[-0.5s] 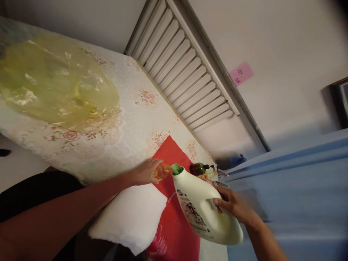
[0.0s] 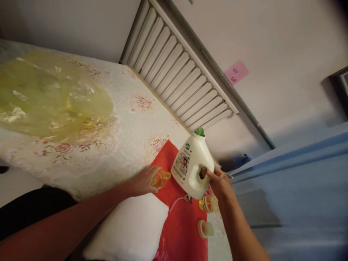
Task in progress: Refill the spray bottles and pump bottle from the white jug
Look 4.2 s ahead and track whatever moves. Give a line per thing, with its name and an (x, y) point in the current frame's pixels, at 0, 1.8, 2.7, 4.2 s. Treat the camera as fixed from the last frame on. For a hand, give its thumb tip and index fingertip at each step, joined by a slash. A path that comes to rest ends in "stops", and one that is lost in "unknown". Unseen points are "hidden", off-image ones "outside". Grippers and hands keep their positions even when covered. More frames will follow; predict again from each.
white jug with green spout: (192, 165) (185, 154) stops
grey trigger spray head with tube: (187, 198) (195, 193) (205, 173) (174, 175)
right hand: (206, 171)/(205, 169) (193, 192)/(193, 196) (196, 171)/(200, 169) (169, 178)/(172, 174)

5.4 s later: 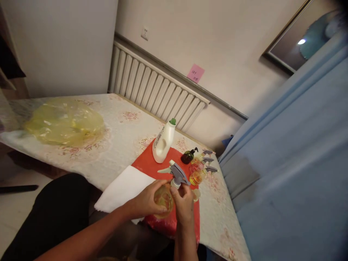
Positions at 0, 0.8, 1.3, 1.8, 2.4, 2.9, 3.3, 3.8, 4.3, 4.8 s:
clear yellowish spray bottle: (164, 199) (168, 207) (166, 203) (166, 203) (165, 200) (164, 200) (164, 201) (163, 201) (162, 198) (172, 190)
grey trigger spray head with tube: (177, 173) (187, 184) (184, 180) (184, 181) (183, 178) (181, 178) (183, 181) (184, 184) (181, 182) (189, 175)
left hand: (165, 210)/(171, 182) (166, 219)/(173, 190) (165, 215)/(170, 187) (165, 214)/(171, 186) (163, 211)/(168, 186) (163, 212)/(168, 187) (163, 212)/(168, 187) (164, 211)/(168, 186) (161, 208)/(165, 186) (172, 196)/(173, 179)
right hand: (171, 185)/(171, 181) (178, 193)/(181, 189) (179, 190)/(178, 182) (177, 190)/(177, 182) (179, 188)/(179, 179) (179, 189)/(178, 181) (176, 190)/(177, 184) (172, 190)/(176, 186) (172, 188)/(173, 186) (179, 181)/(181, 180)

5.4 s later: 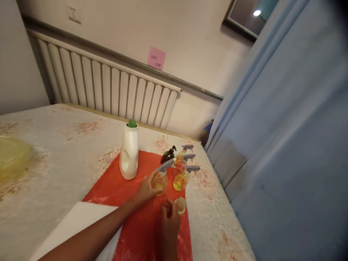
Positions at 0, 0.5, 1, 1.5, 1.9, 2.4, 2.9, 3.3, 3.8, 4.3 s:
white jug with green spout: (129, 151) (129, 151) (129, 151) (129, 151) (129, 151) (133, 146) (137, 142) (125, 162) (110, 182) (108, 180)
clear yellowish spray bottle: (159, 182) (167, 169) (167, 172) (166, 176) stops
grey trigger spray head with tube: (166, 165) (171, 155) (173, 159) (174, 163) stops
left hand: (160, 189)/(158, 171) (170, 174)/(169, 164) unknown
right hand: (166, 206)/(165, 199) (160, 221)/(158, 217) (161, 220)/(158, 217) (159, 222)/(156, 220) (156, 215)/(155, 215) unknown

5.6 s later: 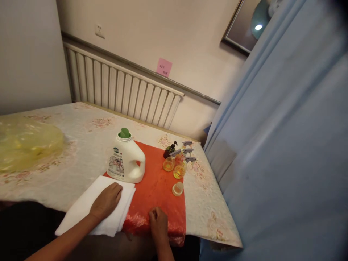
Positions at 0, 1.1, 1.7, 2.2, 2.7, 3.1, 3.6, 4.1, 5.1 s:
right hand: (153, 214)/(149, 217) (153, 213)/(149, 217) (152, 214)/(148, 217) (151, 217)/(147, 219) (155, 206)/(164, 187) (156, 206)/(163, 186) (156, 206)/(163, 187) (156, 207)/(162, 188) (160, 199)/(158, 194)

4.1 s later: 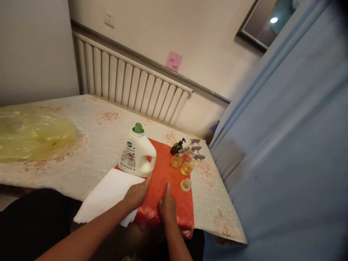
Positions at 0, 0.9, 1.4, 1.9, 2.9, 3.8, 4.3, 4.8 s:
clear yellowish spray bottle: (176, 160) (176, 160) (175, 159) (170, 168) (154, 195) (158, 197) stops
grey trigger spray head with tube: (184, 150) (184, 150) (183, 150) (179, 157) (164, 180) (162, 180) stops
left hand: (146, 189)/(151, 175) (132, 184)/(137, 180) (127, 184)/(131, 184) (126, 185)/(131, 184) (147, 190)/(151, 181) (160, 189)/(160, 188) (162, 188)/(159, 188) (162, 189)/(163, 186)
right hand: (165, 200)/(171, 183) (170, 193)/(168, 188) (175, 159)/(182, 156) unknown

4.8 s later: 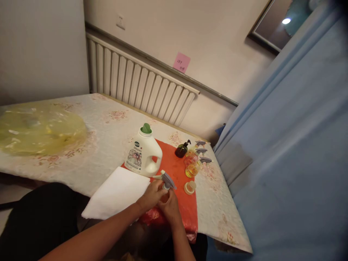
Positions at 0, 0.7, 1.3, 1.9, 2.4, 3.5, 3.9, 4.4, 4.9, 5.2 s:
grey trigger spray head with tube: (167, 181) (167, 180) (167, 180) (167, 180) (167, 180) (171, 170) (172, 165) (178, 168) (177, 163) (173, 159)
right hand: (158, 199)/(161, 187) (157, 199)/(161, 186) (157, 199)/(162, 188) (157, 200)/(162, 187) (157, 200)/(162, 188) (157, 200)/(162, 188) (158, 201)/(164, 182) stops

